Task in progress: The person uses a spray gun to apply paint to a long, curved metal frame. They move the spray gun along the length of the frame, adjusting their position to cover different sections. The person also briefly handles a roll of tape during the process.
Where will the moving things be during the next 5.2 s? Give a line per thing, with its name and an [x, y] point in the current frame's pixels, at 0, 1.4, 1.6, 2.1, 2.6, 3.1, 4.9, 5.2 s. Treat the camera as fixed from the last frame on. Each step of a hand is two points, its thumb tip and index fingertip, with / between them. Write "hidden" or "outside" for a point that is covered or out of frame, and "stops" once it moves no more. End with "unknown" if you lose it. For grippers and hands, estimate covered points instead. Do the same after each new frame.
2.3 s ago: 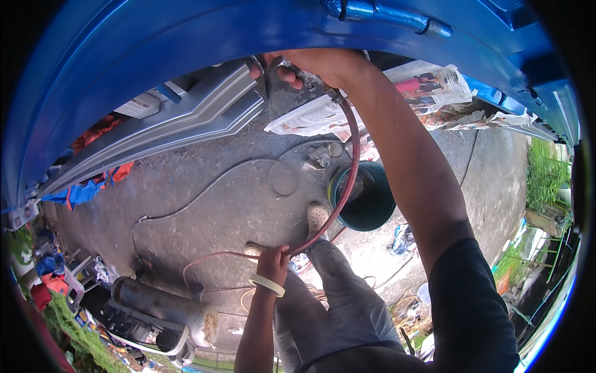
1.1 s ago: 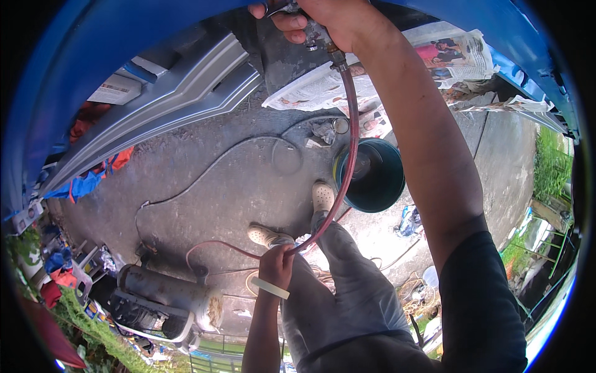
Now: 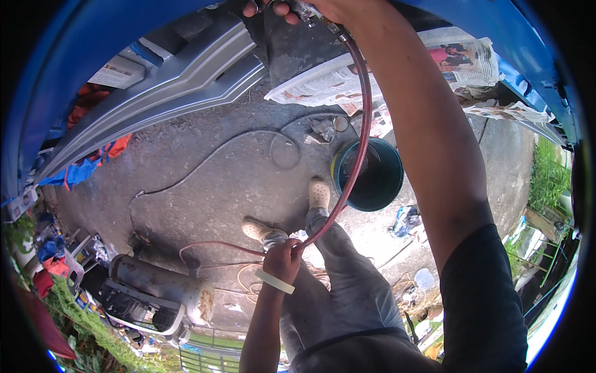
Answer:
metal spray gun with paint cup: [303, 10] [292, 20] [293, 21] [293, 24] [301, 95] [275, 115] [252, 136] [257, 147]
red air hose: [354, 177] [360, 181] [359, 182] [365, 201] [325, 223] [298, 192] [228, 202] [228, 214]
left hand: [301, 247]/[296, 244] [300, 243]/[296, 241] [300, 247]/[296, 242] [297, 253]/[294, 248] [272, 232]/[274, 224] [272, 185]/[276, 177] [266, 171]/[274, 166] [271, 179]/[279, 176]
right hand: outside outside/[281, 15] outside/[282, 17] [284, 33]/[292, 32] [292, 126]/[303, 100] [276, 138]/[283, 116] [244, 158]/[256, 142] [249, 168]/[264, 149]

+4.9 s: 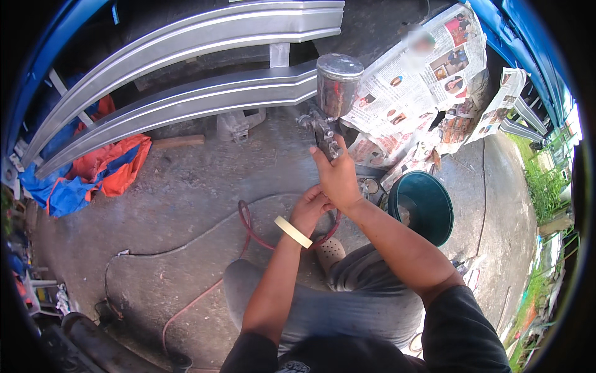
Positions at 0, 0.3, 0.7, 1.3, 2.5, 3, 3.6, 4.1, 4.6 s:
metal spray gun with paint cup: [326, 121] [339, 122] [339, 120] [363, 96] [333, 80] [392, 64] [368, 48] [407, 29] outside
red air hose: [265, 244] [269, 254] [267, 242] [289, 229] [294, 209] [322, 231] [323, 226] [339, 208] [341, 236]
left hand: [328, 191]/[337, 185] [341, 191]/[351, 186] [338, 188]/[346, 183] [366, 164]/[373, 163] [297, 241]/[298, 233] stops
right hand: [314, 150]/[325, 138] [328, 148]/[341, 134] [325, 144]/[340, 133] [351, 115]/[367, 107] [321, 104]/[334, 96] [385, 78]/[373, 93] [357, 73]/[361, 79] [392, 37]/[392, 58] [351, 5]/[355, 30]

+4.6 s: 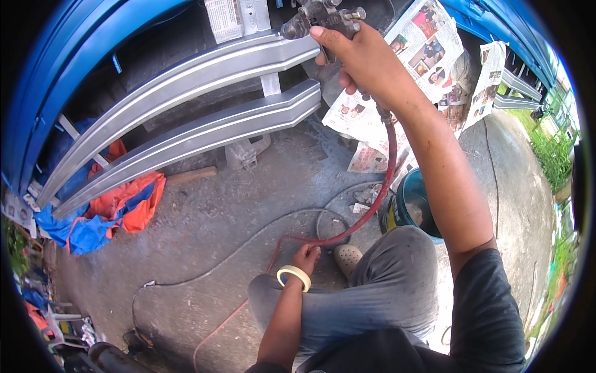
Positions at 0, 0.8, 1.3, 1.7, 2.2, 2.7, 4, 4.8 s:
metal spray gun with paint cup: [321, 16] [172, 46] [334, 11] [214, 43] [210, 127] [288, 149] [297, 143] [191, 172]
red air hose: [345, 234] [286, 245] [362, 256] [295, 244] [206, 282] [253, 282] [285, 268] [242, 307]
left hand: [317, 248]/[317, 245] [325, 255]/[320, 248] [327, 263]/[323, 255] [288, 255]/[291, 249] [253, 231]/[251, 215] [311, 215]/[317, 210] [255, 278]/[256, 273] [223, 327]/[220, 321]
right hand: [315, 34]/[326, 53] [158, 54]/[180, 56] [326, 30]/[347, 40] [205, 71]/[235, 56] [204, 158]/[209, 154] [281, 173]/[282, 179] [287, 165]/[298, 155] [187, 192]/[197, 178]

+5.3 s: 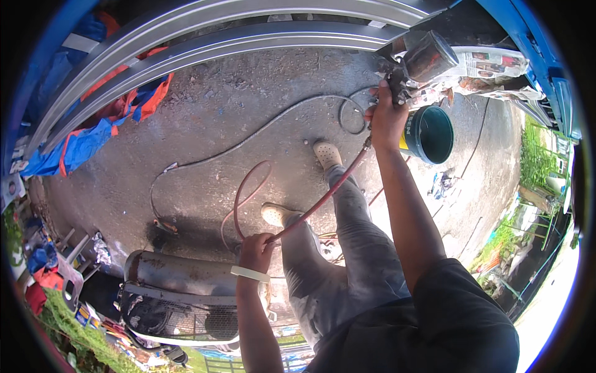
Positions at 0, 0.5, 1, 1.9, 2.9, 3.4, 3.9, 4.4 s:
metal spray gun with paint cup: [402, 75] [401, 56] [370, 49] [148, 86] [239, 52] [104, 105] [216, 51] [412, 63]
red air hose: [303, 218] [276, 211] [263, 216] [170, 235] [220, 246] [187, 250] [228, 248] [318, 239]
left hand: [272, 245]/[270, 237] [247, 242]/[243, 233] [236, 245]/[235, 237] [156, 272]/[155, 265] [201, 274]/[200, 265] [180, 280]/[178, 272] [204, 272]/[198, 265] [279, 270]/[271, 265]
right hand: [381, 83]/[381, 85] [383, 59]/[382, 62] [347, 57]/[354, 61] [136, 98]/[146, 100] [218, 80]/[238, 73] [101, 131]/[115, 112] [199, 80]/[225, 66] [392, 80]/[402, 81]

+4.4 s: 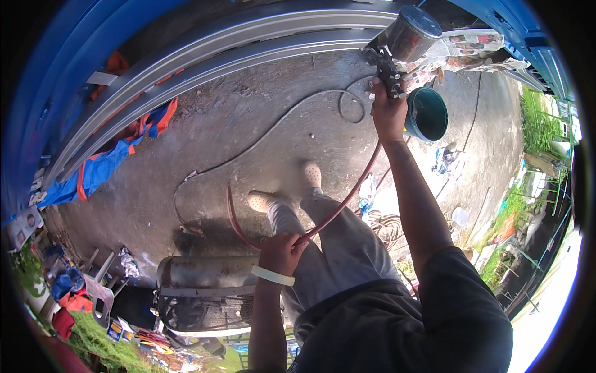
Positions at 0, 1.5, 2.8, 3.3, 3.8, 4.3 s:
metal spray gun with paint cup: [389, 63] [310, 63] [331, 26] [330, 32] [138, 91] [92, 132]
red air hose: [333, 214] [222, 225] [206, 181] [190, 191] [132, 198] [126, 209]
left hand: [305, 244]/[298, 241] [185, 247]/[182, 243] [149, 208]/[153, 201] [147, 211]/[150, 204] [98, 210]/[101, 204] [93, 214]/[95, 210]
right hand: [375, 81]/[383, 79] [280, 83]/[296, 85] [299, 27]/[314, 45] [294, 30]/[314, 50] [116, 104]/[140, 112] [81, 144]/[97, 145]

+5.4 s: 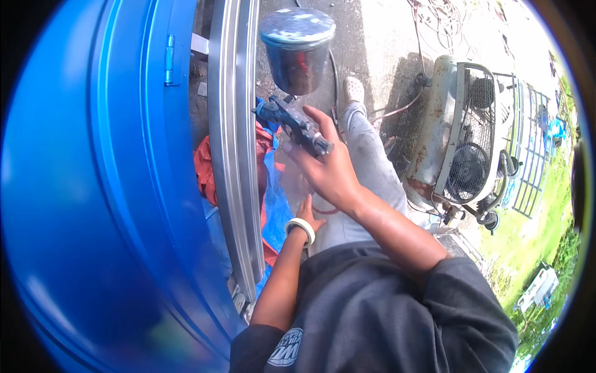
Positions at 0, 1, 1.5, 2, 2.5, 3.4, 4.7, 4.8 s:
metal spray gun with paint cup: [292, 114] [342, 116] [257, 87] [224, 77] [226, 81] [246, 19] [249, 131] [261, 114]
red air hose: [324, 212] [344, 196] [325, 165] [324, 119] [321, 118] [354, 96] [366, 109] [360, 114]
left hand: [322, 217]/[311, 196] [326, 202]/[325, 200] [324, 169]/[323, 172] [311, 117]/[316, 119] [305, 121]/[310, 122] [344, 143]/[339, 134] [355, 163]/[354, 148] [360, 157]/[356, 139]
right hand: [290, 148]/[305, 112] [339, 137]/[343, 116] [260, 107]/[259, 82] [225, 94]/[229, 78] [227, 98]/[236, 83] [243, 28]/[261, 32] [257, 144]/[265, 121] [263, 130]/[272, 108]

